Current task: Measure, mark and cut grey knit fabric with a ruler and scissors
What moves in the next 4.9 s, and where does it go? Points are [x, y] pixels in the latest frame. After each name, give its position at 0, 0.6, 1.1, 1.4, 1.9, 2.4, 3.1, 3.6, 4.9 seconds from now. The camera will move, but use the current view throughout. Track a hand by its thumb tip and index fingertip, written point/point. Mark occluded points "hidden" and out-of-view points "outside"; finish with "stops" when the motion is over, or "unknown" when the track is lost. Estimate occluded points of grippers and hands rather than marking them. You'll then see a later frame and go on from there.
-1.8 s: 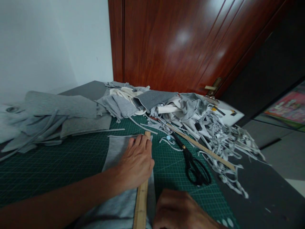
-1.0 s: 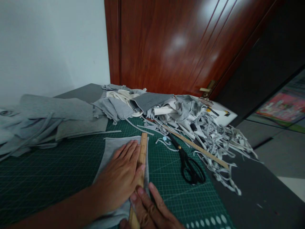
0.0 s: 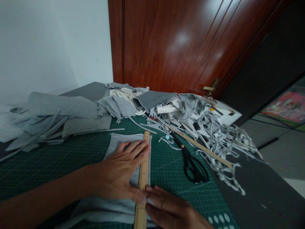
light blue tailor's chalk: [167, 137] [167, 137] [167, 137] [167, 137] [167, 137] [169, 136] [178, 133] [183, 132] [151, 136]
left hand: [147, 197]/[152, 150] [145, 206]/[153, 150] unknown
right hand: outside/[138, 208] outside/[146, 198] outside/[147, 193] outside/[149, 191] [172, 142]/[166, 143] [165, 140]/[165, 136] [175, 134]/[177, 135] [178, 129]/[180, 131] [146, 136]/[149, 136]

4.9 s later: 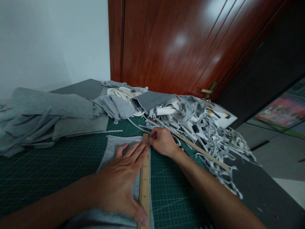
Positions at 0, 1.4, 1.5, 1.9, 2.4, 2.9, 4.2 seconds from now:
wooden ruler: [145, 179] [145, 180] [145, 180] [144, 181] [145, 181] [145, 182] [144, 185]
light blue tailor's chalk: [150, 138] [150, 143] [151, 150] [151, 142] [154, 149] [150, 145] [156, 195]
left hand: [148, 218]/[149, 150] [150, 225]/[148, 151] [150, 225]/[148, 151] [150, 226]/[149, 150] [149, 224]/[149, 150] [148, 220]/[149, 151] [147, 217]/[150, 151]
right hand: [145, 138]/[148, 139] [146, 145]/[149, 146] [147, 146]/[151, 148] [146, 139]/[148, 138] [156, 150]/[155, 150] [153, 149]/[151, 149] [158, 203]/[159, 201]

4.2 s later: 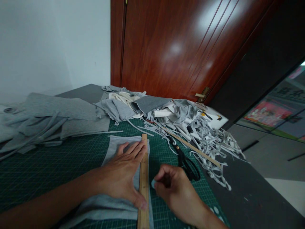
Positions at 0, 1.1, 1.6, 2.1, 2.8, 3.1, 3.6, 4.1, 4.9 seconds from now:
wooden ruler: [143, 178] [143, 176] [144, 173] [138, 171] [177, 140] [166, 167] [149, 175] [126, 183] [123, 178]
grey knit fabric panel: [122, 181] [122, 181] [122, 181] [122, 179] [125, 176] [128, 191] [122, 194] [131, 190] [125, 188]
light blue tailor's chalk: [153, 184] [154, 138] hidden hidden hidden hidden hidden hidden hidden
left hand: [146, 204]/[148, 149] [147, 203]/[147, 149] [122, 214]/[143, 193] [97, 184]/[105, 188] [131, 177]/[145, 173] [125, 184]/[140, 190] [135, 165]/[141, 164] [138, 161]/[141, 140] [133, 162]/[146, 147]
right hand: [156, 191]/[156, 190] [154, 139]/[156, 141] [150, 157]/[141, 159] [162, 150]/[163, 151] [171, 139]/[174, 148] [159, 161]/[152, 160] [143, 177]/[145, 162] [147, 146]/[148, 142] [155, 145]/[153, 142]

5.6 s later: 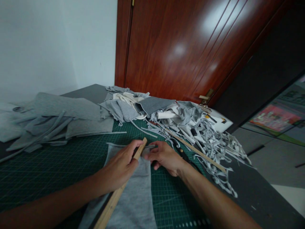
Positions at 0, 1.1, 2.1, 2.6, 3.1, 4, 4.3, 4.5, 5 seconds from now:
wooden ruler: [123, 181] [122, 182] [144, 180] [145, 180] [145, 180] [143, 179] [145, 182] stops
grey knit fabric panel: [129, 191] [128, 192] [126, 191] [124, 192] [123, 191] [125, 190] [123, 188] [123, 189] [121, 196]
left hand: [136, 158]/[145, 145] [136, 165]/[148, 157] [147, 157]/[154, 145] [148, 156]/[152, 142] [148, 158]/[150, 140] [149, 161]/[150, 139] [152, 162]/[157, 148] [147, 168]/[157, 160] [149, 199]/[160, 164]
right hand: [142, 157]/[146, 151] [148, 166]/[146, 156] [150, 175]/[150, 147] [151, 174]/[148, 165] [150, 167]/[149, 165] [152, 165]/[156, 166] [154, 173]/[155, 168] [157, 175]/[152, 172] [155, 196]/[148, 183]

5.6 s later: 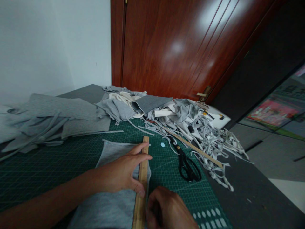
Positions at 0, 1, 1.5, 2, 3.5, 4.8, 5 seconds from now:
light blue tailor's chalk: [163, 144] [163, 144] [163, 144] hidden [162, 145] [149, 145] [148, 145]
left hand: [143, 196]/[155, 160] [145, 197]/[154, 161] [147, 199]/[153, 165] [148, 202]/[150, 169] [148, 200]/[151, 146] stops
right hand: [150, 219]/[146, 215] [151, 203]/[147, 207] [155, 214]/[144, 200] [157, 151]/[152, 149] [159, 144]/[161, 142] [146, 141]/[148, 142] [146, 142]/[148, 143]

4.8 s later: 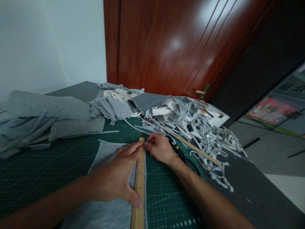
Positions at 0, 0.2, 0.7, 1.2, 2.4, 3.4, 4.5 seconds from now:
wooden ruler: [140, 181] [140, 182] [140, 182] [140, 182] [140, 186] [140, 176] [177, 140]
light blue tailor's chalk: [146, 145] [145, 145] [146, 148] [145, 148] hidden [163, 130] hidden
left hand: [144, 207]/[147, 145] [144, 206]/[147, 145] [144, 204]/[146, 147] [143, 200]/[148, 146] [141, 204]/[146, 147] [132, 155]/[137, 140] [111, 159]/[100, 155]
right hand: [143, 142]/[145, 143] [143, 142]/[145, 143] [148, 150]/[146, 150] [148, 150]/[147, 149] outside [133, 202]/[151, 194] [192, 174]/[184, 154]

